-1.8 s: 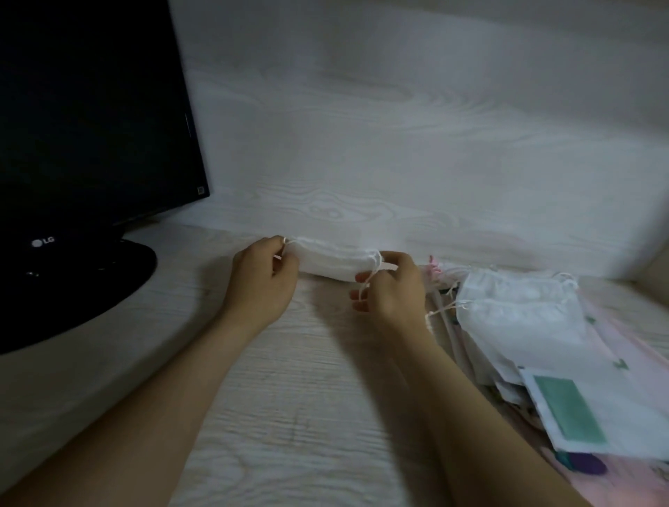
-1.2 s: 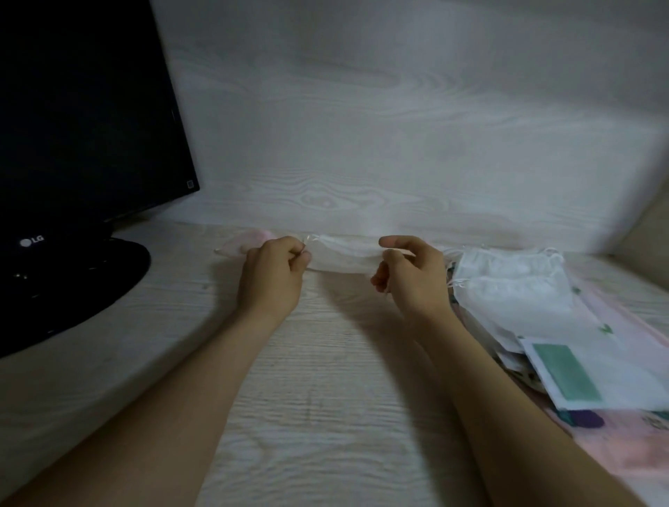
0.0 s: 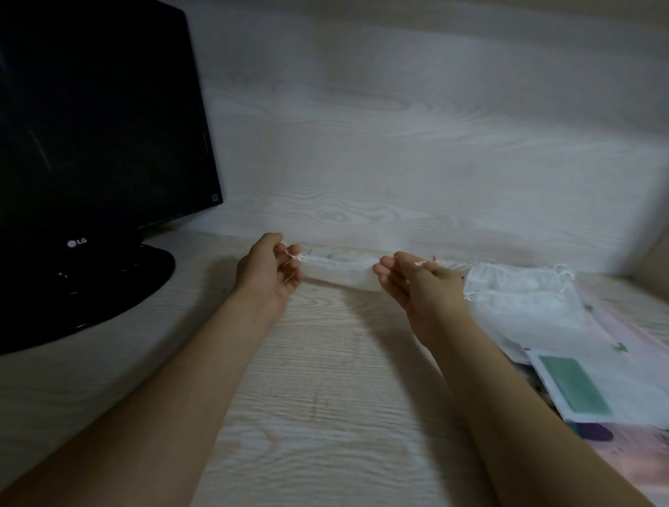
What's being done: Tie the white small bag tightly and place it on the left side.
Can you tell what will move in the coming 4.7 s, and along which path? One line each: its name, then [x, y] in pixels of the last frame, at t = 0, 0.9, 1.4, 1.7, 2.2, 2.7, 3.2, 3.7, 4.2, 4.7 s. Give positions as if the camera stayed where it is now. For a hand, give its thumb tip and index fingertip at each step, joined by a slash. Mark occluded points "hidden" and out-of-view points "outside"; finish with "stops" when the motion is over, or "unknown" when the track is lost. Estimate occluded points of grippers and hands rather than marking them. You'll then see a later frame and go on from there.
white drawstring bag with green label: [339, 271] [334, 271] [340, 275] [339, 274] [339, 274] [337, 275] [327, 292] [344, 294] [355, 311] [360, 313]
left hand: [284, 238]/[281, 250] [288, 230]/[287, 244] [312, 248]/[304, 262] [295, 286]/[321, 266] [296, 260]/[307, 256] [303, 236]/[314, 233] [292, 221]/[318, 235] [327, 274]/[347, 258] [346, 298]/[374, 253] [354, 297]/[378, 245]
right hand: [398, 259]/[392, 262] [369, 281]/[368, 283] [395, 285]/[401, 293] [368, 302]/[375, 310] [386, 278]/[380, 284] [374, 251]/[370, 253] [353, 275]/[345, 286] [372, 271]/[369, 253] [360, 268]/[354, 281] [368, 267]/[363, 286]

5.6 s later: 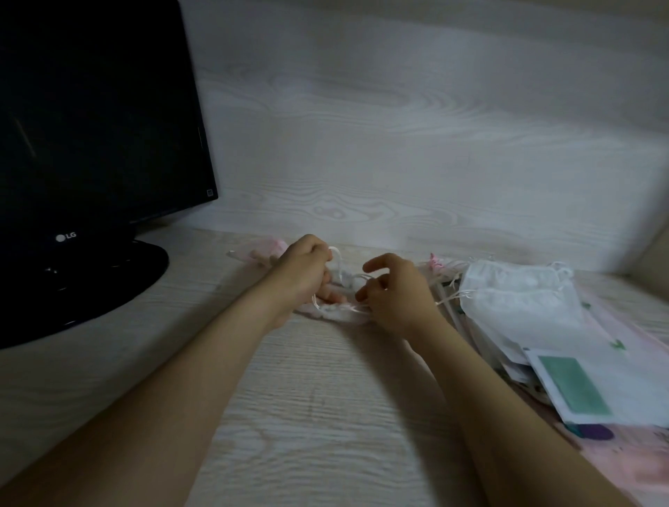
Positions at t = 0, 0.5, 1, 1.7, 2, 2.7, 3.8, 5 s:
white drawstring bag with green label: [347, 298] [356, 302] [358, 308] [345, 308] [347, 299] [341, 297] [356, 288] [354, 297]
left hand: [322, 249]/[334, 257] [348, 272]/[349, 284] [355, 281]/[361, 296] [339, 263]/[345, 269] [338, 276]/[332, 251] [335, 268]/[338, 247] [342, 252]/[339, 268] [335, 281]/[322, 284]
right hand: [374, 284]/[366, 270] [394, 257]/[379, 252] [377, 263]/[372, 234] [344, 279]/[342, 271] [363, 265]/[370, 292] [345, 262]/[338, 267] [375, 258]/[362, 266] [374, 276]/[363, 281]

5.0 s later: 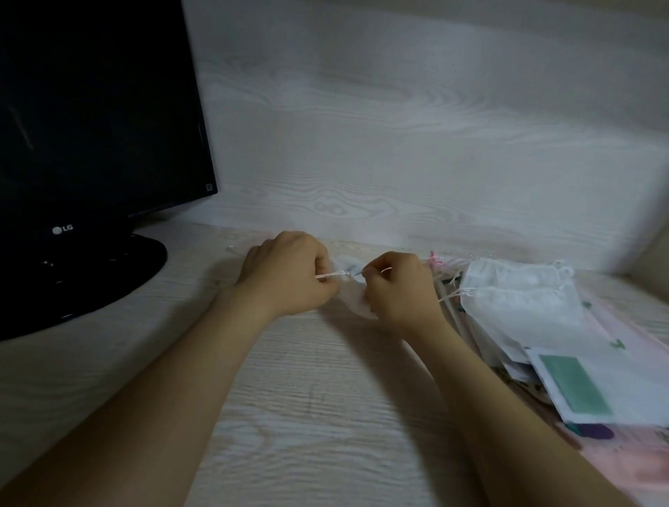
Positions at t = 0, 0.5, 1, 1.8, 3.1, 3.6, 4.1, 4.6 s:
white drawstring bag with green label: [354, 294] [352, 299] [356, 297] [354, 302] [352, 307] [351, 308] [360, 310] [340, 306]
left hand: [335, 277]/[322, 280] [327, 257]/[311, 283] [337, 260]/[318, 279] [325, 232]/[325, 242] [352, 264]/[355, 272] [347, 269]/[348, 277] [358, 291]/[358, 300] [347, 263]/[351, 273]
right hand: [375, 273]/[364, 278] [359, 274]/[350, 288] [355, 261]/[355, 284] [354, 271]/[357, 285] [369, 254]/[362, 268] [369, 273]/[367, 272] [374, 248]/[372, 244] [342, 279]/[343, 261]

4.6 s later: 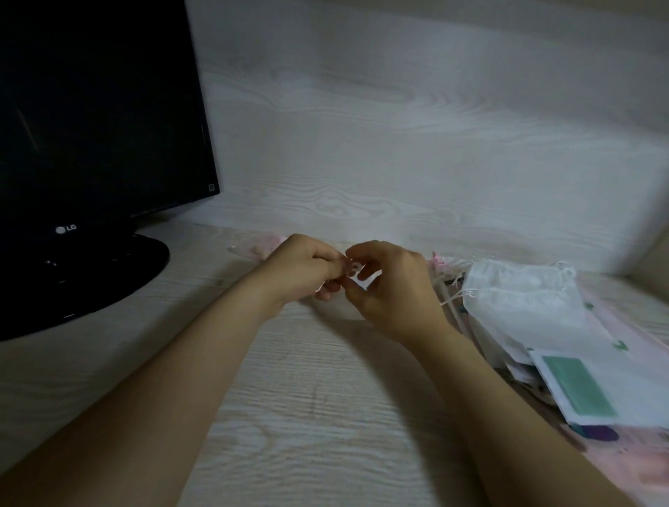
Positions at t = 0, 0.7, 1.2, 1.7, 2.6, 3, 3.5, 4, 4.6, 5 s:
white drawstring bag with green label: [343, 306] [354, 301] [351, 296] [357, 294] [359, 295] [361, 306] [354, 309] [370, 287] [300, 244] [286, 259]
left hand: [350, 263]/[354, 273] [348, 285]/[348, 287] [348, 270]/[344, 250] [353, 265]/[348, 259] [313, 221]/[326, 245] [288, 238]/[295, 242] [276, 237]/[292, 241] [340, 254]/[352, 261] [284, 223]/[275, 206] [290, 259]/[292, 241]
right hand: [345, 280]/[346, 262] [371, 275]/[355, 272] [358, 268]/[348, 271] [355, 271]/[348, 279] [360, 268]/[354, 275] [356, 283]/[351, 282] [375, 295]/[373, 294] [380, 244]/[368, 249] [347, 258]/[337, 234] [331, 291]/[326, 257]

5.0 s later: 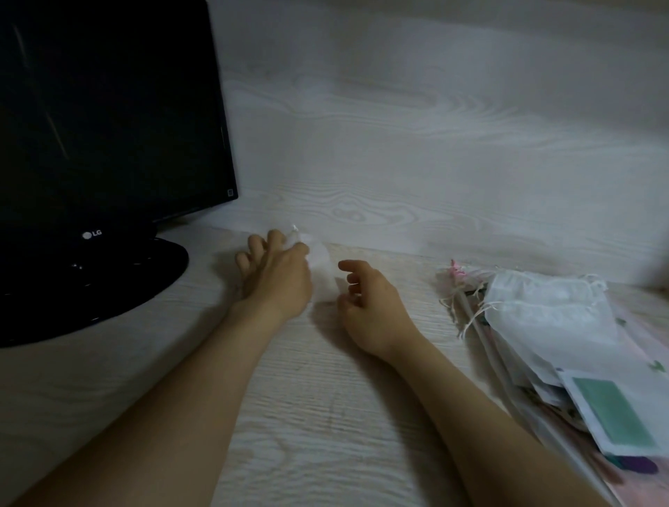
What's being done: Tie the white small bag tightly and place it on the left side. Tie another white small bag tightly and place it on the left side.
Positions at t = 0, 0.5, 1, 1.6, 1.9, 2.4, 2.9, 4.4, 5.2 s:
white drawstring bag with green label: [305, 269] [271, 276] stops
white drawstring bag with green label: [596, 376] [596, 376] [596, 376] [539, 342] [378, 269] [352, 263] [368, 271] [352, 272] [352, 276]
left hand: [307, 266]/[309, 248] [321, 286]/[346, 268] [382, 315]/[396, 317] [380, 312]/[399, 307] [362, 288]/[376, 223] [314, 271]/[340, 240] [327, 255]/[320, 275] [318, 229]/[312, 240] [284, 255]/[293, 241]
right hand: [347, 299]/[343, 265] [378, 296]/[363, 284] [477, 322]/[499, 268] [470, 298]/[461, 287] [403, 280]/[387, 242] [399, 283]/[372, 272] [417, 266]/[399, 277] [415, 285]/[404, 259] [423, 266]/[427, 255]

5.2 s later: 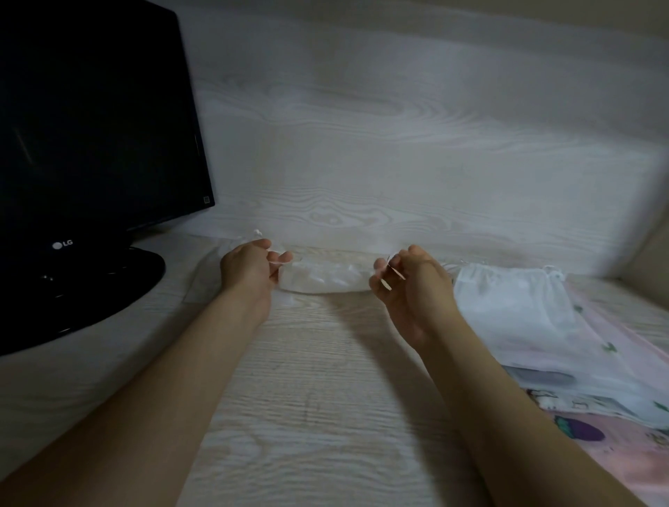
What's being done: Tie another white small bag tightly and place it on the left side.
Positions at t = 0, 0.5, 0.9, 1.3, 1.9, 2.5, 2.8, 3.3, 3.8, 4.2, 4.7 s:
white drawstring bag with green label: [327, 276] [326, 279] [325, 278] [326, 278] [338, 279] [339, 280] [330, 293] [333, 299] [338, 303] [345, 302] [350, 300]
left hand: [261, 259]/[269, 245] [261, 249]/[267, 242] [250, 249]/[270, 241] [263, 244]/[289, 244] [306, 267]/[313, 261] [316, 255]/[321, 254] [326, 269]/[336, 262] [341, 275]/[342, 263] [336, 267]/[354, 256] [353, 284]/[356, 271] [332, 271]/[339, 282]
right hand: [394, 263]/[397, 253] [376, 278]/[365, 277] [381, 294]/[374, 292] [368, 310]/[363, 309] [378, 294]/[373, 289] [371, 275]/[361, 267] [346, 285]/[338, 283] [352, 295]/[343, 292] [350, 266]/[343, 296] [364, 271]/[354, 276] [398, 266]/[374, 273]

